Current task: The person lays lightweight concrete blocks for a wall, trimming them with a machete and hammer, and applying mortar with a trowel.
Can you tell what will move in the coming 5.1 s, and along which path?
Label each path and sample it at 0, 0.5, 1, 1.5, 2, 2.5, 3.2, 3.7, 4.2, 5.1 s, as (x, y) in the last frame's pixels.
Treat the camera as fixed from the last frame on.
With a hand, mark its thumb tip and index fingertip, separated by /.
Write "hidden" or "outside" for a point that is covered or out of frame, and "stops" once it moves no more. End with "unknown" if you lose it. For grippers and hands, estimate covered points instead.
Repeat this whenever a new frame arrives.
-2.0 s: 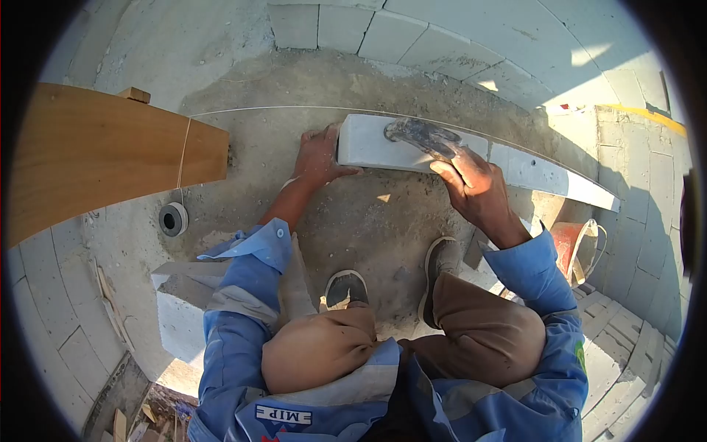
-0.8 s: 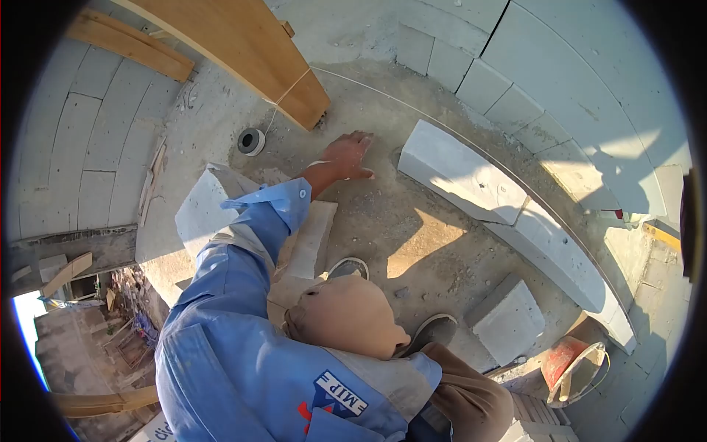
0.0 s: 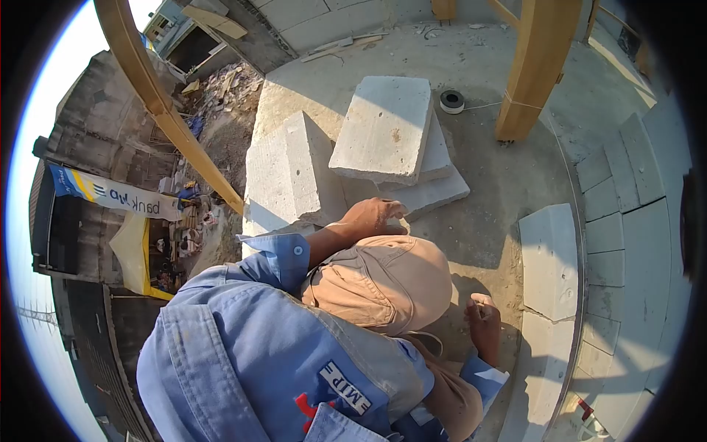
concrete block with a brown stain: (383, 127) (383, 127) (393, 126) (372, 125) (248, 148) (257, 189) (265, 190) stops
plain light concrete block: (436, 155) (436, 155) (436, 155) (436, 155) (436, 155) (436, 155) (436, 155) (395, 128) (381, 149) (350, 142)
left hand: (404, 234)/(400, 213) (362, 162)/(361, 143) (363, 133)/(361, 139) (338, 128)/(351, 143) (218, 168)/(236, 174) (232, 207)/(247, 213) (240, 197)/(252, 208) (241, 192)/(253, 209) stops
right hand: (469, 302)/(471, 300) (481, 294)/(484, 297) (442, 166)/(445, 181) (458, 188)/(467, 203) (457, 192)/(461, 201) (459, 227)/(468, 231) (462, 135)/(478, 142) (421, 130)/(432, 125) (419, 140)/(433, 134) (402, 140)/(399, 151)

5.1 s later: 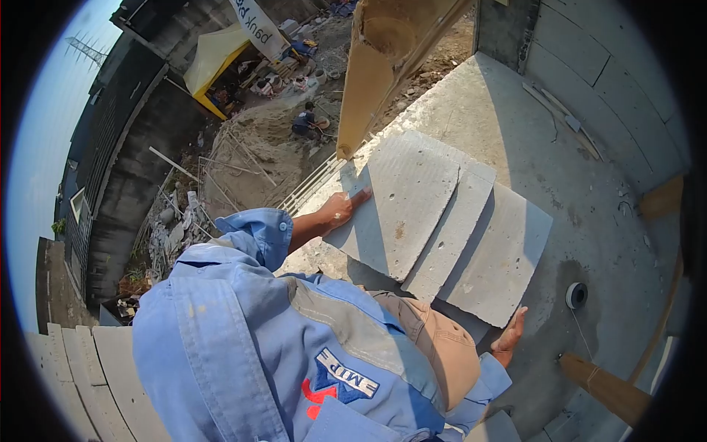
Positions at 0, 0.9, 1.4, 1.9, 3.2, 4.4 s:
plain light concrete block: (499, 256) (483, 232) stops
short grey concrete block: hidden outside outside outside outside (538, 400)
left hand: (371, 189)/(364, 209) (544, 351)/(569, 323) outside outside outside (540, 393)/(545, 413)
right hand: (525, 309)/(513, 297) (373, 439)/(372, 433) outside outside outside outside

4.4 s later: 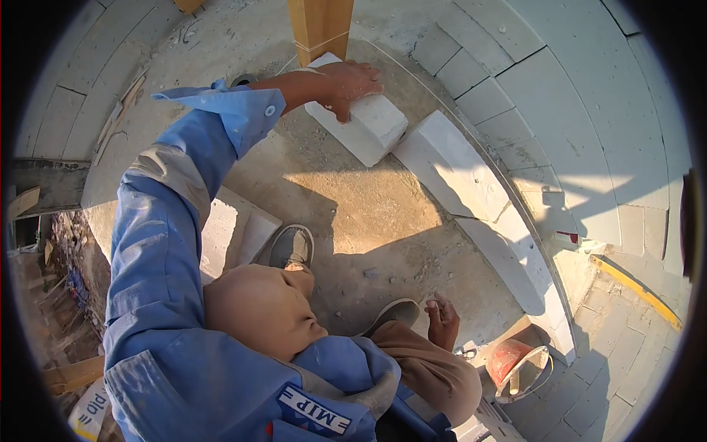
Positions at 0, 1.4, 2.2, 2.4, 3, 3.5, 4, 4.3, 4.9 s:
short grey concrete block: (356, 113) (343, 114) (345, 113) (344, 110) (355, 114) (368, 123) (358, 124) (361, 127) (446, 313)
left hand: (337, 117)/(377, 94) (348, 135)/(382, 108) (355, 134)/(383, 104) (353, 136)/(382, 104) (344, 137)/(386, 98) (343, 132)/(381, 95) (325, 109)/(368, 80) (320, 111)/(361, 78) (439, 303)/(465, 276)
right hand: (430, 303)/(435, 296) (418, 291)/(420, 295) (418, 291)/(420, 299) (414, 302)/(414, 309) (420, 322)/(413, 321) (423, 330)/(418, 326) (426, 360)/(424, 356) (437, 387)/(438, 385) (429, 348)/(466, 335)

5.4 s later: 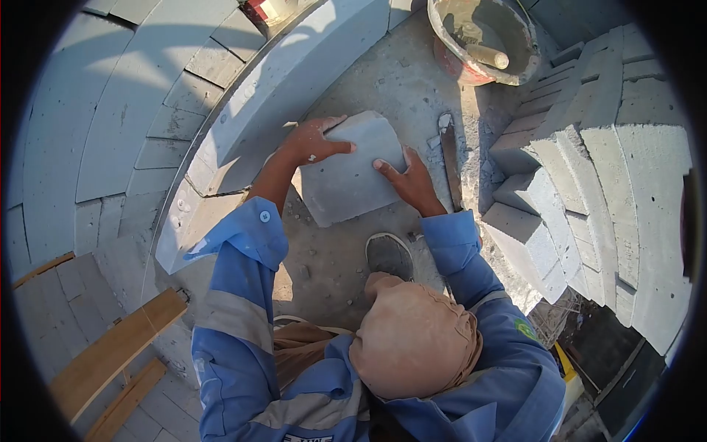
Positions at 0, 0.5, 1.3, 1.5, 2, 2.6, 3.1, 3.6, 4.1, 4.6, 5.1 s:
short grey concrete block: (351, 168) (349, 157) (322, 171) stops
concrete block with a jagged end: (524, 245) (524, 245) (512, 243) (450, 210) (205, 301) (188, 307) (180, 312) (191, 293) (206, 306) (225, 313) (223, 318)
left hand: (355, 152)/(342, 118) (324, 159)/(286, 133) (332, 178)/(303, 142) (284, 253)/(273, 180) (207, 342)/(194, 331) (207, 324)/(199, 323) (191, 332)/(158, 345) (191, 321)/(167, 303) (212, 333)/(186, 323) (242, 341)/(217, 329) (226, 341)/(187, 319)
right hand: (375, 165)/(397, 143) (472, 240)/(497, 208) (515, 275)/(550, 227) (465, 263)/(499, 181) (210, 328)/(166, 299) (194, 321)/(167, 312) (173, 300)/(151, 280) (404, 216)/(406, 187) (431, 228)/(439, 210) (246, 295)/(264, 273) (222, 318)/(227, 295)

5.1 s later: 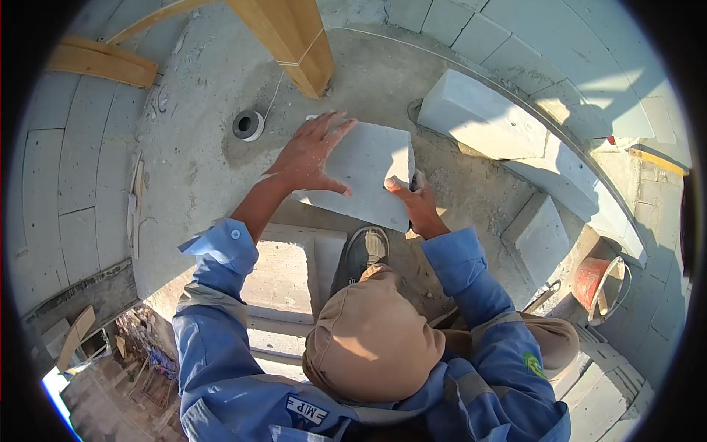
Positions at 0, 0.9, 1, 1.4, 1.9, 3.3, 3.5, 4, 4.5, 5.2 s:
concrete block with a jagged end: (359, 171) (370, 118) (369, 115) (370, 115) (374, 112) (387, 111) (381, 111) (372, 108) stops
machete: (541, 298) (541, 298) (541, 298) (541, 298) hidden (542, 307) (571, 301) (546, 56) (425, 72) (446, 71)
left hand: (344, 194)/(350, 120) (362, 137)/(380, 89) (360, 135)/(377, 86) (355, 133)/(378, 84) (359, 131)/(375, 81) (360, 128)/(373, 75) (361, 129)/(375, 77) (365, 127)/(375, 75) (367, 126)/(375, 75) unknown
right hand: (387, 182)/(397, 169) (425, 189)/(437, 171) (426, 194)/(438, 178) (442, 213)/(448, 191) (538, 287)/(545, 272) (502, 357)/(507, 355) (561, 345)/(566, 341) (643, 120)/(637, 93) (445, 32)/(451, 30) unknown

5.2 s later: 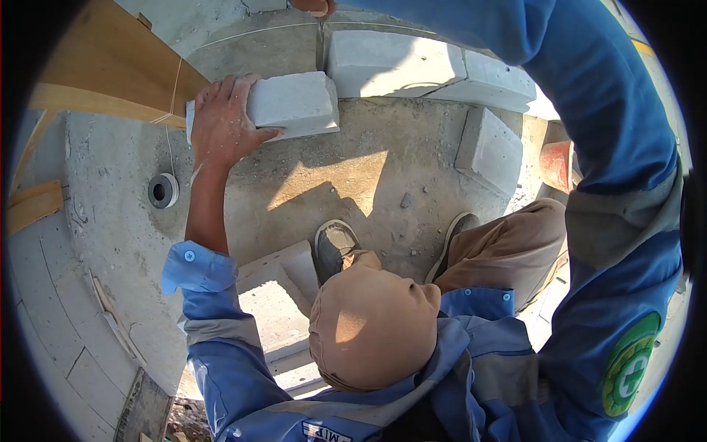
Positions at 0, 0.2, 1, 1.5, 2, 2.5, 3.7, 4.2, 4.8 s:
concrete block with a jagged end: (271, 108) (272, 107) (352, 146) (544, 171) (540, 176) (531, 186) (540, 182) stops
machete: (335, 34) (349, 31) (534, 204) (564, 200) (600, 224) (576, 208) (585, 233) (564, 212) (554, 201)

